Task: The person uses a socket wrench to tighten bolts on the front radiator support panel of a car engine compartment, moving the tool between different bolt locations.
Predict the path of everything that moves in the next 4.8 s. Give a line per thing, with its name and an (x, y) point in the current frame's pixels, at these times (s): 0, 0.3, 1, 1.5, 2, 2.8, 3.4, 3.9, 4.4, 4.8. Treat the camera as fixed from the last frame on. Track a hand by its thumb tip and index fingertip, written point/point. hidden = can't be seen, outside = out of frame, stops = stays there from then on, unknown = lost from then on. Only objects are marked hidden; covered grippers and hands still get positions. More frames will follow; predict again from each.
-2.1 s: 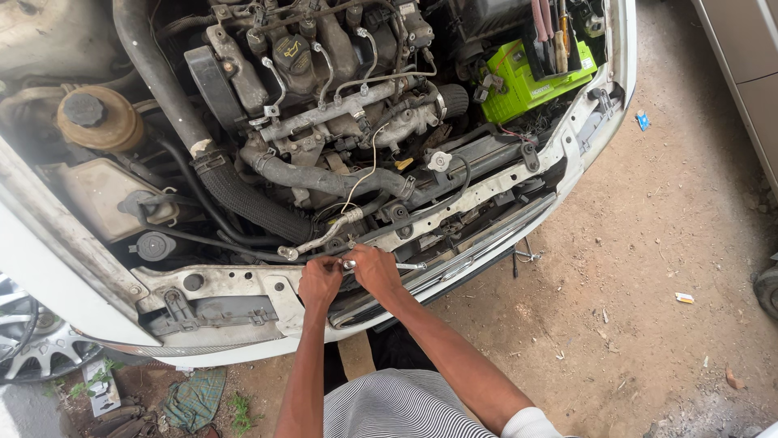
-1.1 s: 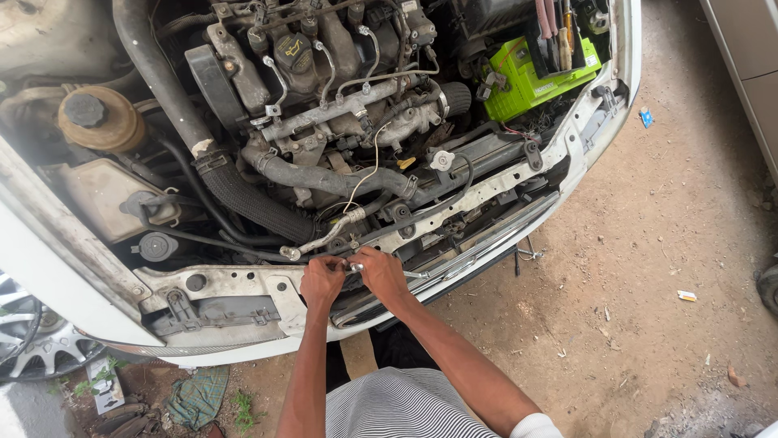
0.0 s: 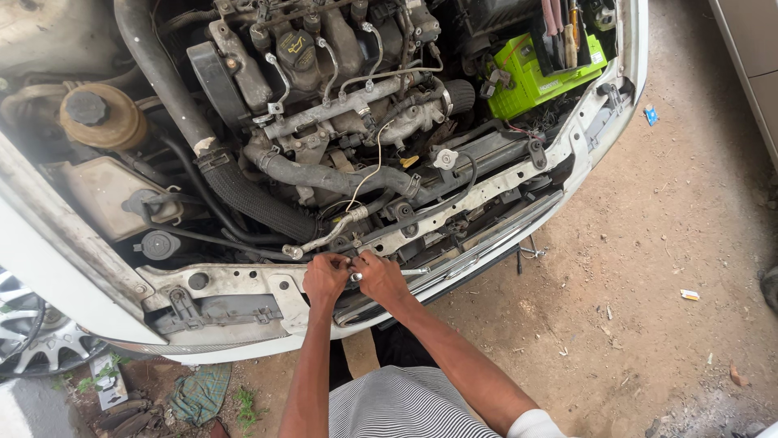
silver ring spanner: (391, 274) (392, 276) (409, 296) (405, 367) (379, 289) (386, 287) (385, 290) (381, 288) (347, 315) (352, 312)
left hand: (345, 263)/(344, 262) (347, 260)/(345, 259) (352, 267)/(348, 256) (351, 265)/(351, 255) (346, 263)/(347, 253) (349, 266)/(348, 256) (347, 265)/(347, 255) (346, 264)/(347, 254) (338, 267)/(335, 255) (322, 309)/(319, 301)
right hand: (361, 273)/(358, 262) (358, 268)/(360, 264) (378, 259)/(380, 269) (409, 356)/(397, 372) (381, 294)/(375, 287) (392, 295)/(384, 280) (391, 298)/(382, 283) (387, 294)/(381, 282) (347, 320)/(345, 311) (351, 316)/(349, 311)

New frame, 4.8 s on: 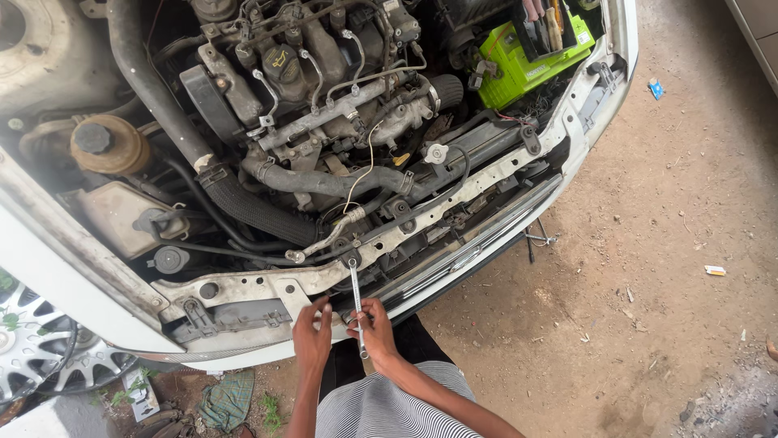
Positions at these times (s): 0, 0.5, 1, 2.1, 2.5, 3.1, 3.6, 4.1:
silver ring spanner: (359, 308) (367, 300) (336, 303) (375, 289) (379, 282) (362, 298) (369, 294) (380, 289)
left hand: (329, 307)/(326, 300) (346, 263)/(347, 259) (342, 260)/(350, 254) (338, 262)/(342, 255) stops
right hand: (358, 312)/(356, 307) (371, 310)/(367, 304) (331, 314)/(328, 308) (379, 295)/(378, 291) (380, 282)/(382, 284) (362, 302)/(363, 303) (370, 297)/(371, 298) (380, 291)/(381, 291)

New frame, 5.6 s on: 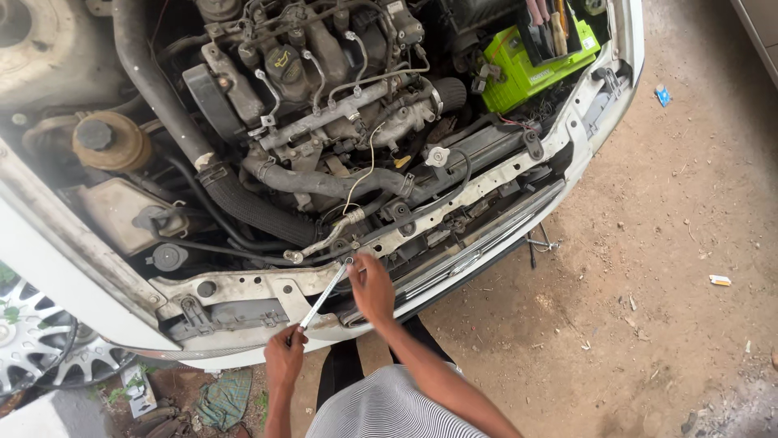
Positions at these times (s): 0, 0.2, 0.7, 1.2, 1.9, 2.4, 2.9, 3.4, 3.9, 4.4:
silver ring spanner: (320, 301) (317, 297) (331, 228) (393, 242) (400, 261) (399, 261) (393, 246) (365, 221) (388, 248) (380, 287)
left hand: (298, 330)/(300, 329) (293, 319)/(295, 318) (314, 199)/(300, 197) (433, 226)/(429, 215) (434, 270)/(436, 269) (356, 265)/(348, 266) (352, 261)/(349, 271) (345, 260)/(350, 272) (347, 261)/(342, 270) (349, 262)/(341, 261)
right hand: (348, 265)/(354, 257) (350, 258)/(351, 256) (359, 262)/(357, 261) (355, 264)/(359, 280) (367, 280)/(369, 267) (382, 266)/(383, 264) (377, 256)/(374, 253) (362, 242)/(357, 236) (370, 257)/(385, 255) (371, 280)/(385, 304)

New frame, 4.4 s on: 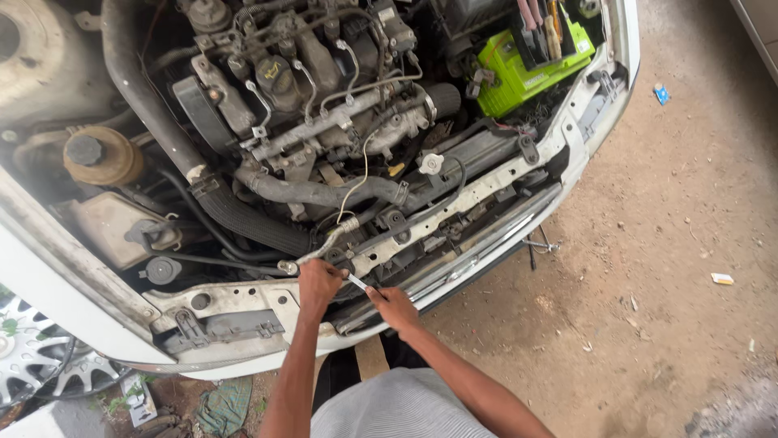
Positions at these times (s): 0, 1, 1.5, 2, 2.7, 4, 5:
silver ring spanner: (377, 296) (372, 241) (344, 318) (318, 310) (308, 305) (379, 249) (311, 313)
left hand: (346, 270)/(337, 270) (341, 268)/(334, 277) (354, 270)/(340, 269) (354, 270)/(339, 266) (345, 256)/(345, 250) (342, 271)/(329, 276) (357, 271)/(345, 255)
right hand: (367, 289)/(383, 313) (363, 255)/(389, 237) (339, 317)/(333, 338) (305, 311)/(298, 317) (315, 242)/(312, 237) (402, 232)/(412, 228) (322, 278)/(320, 276)

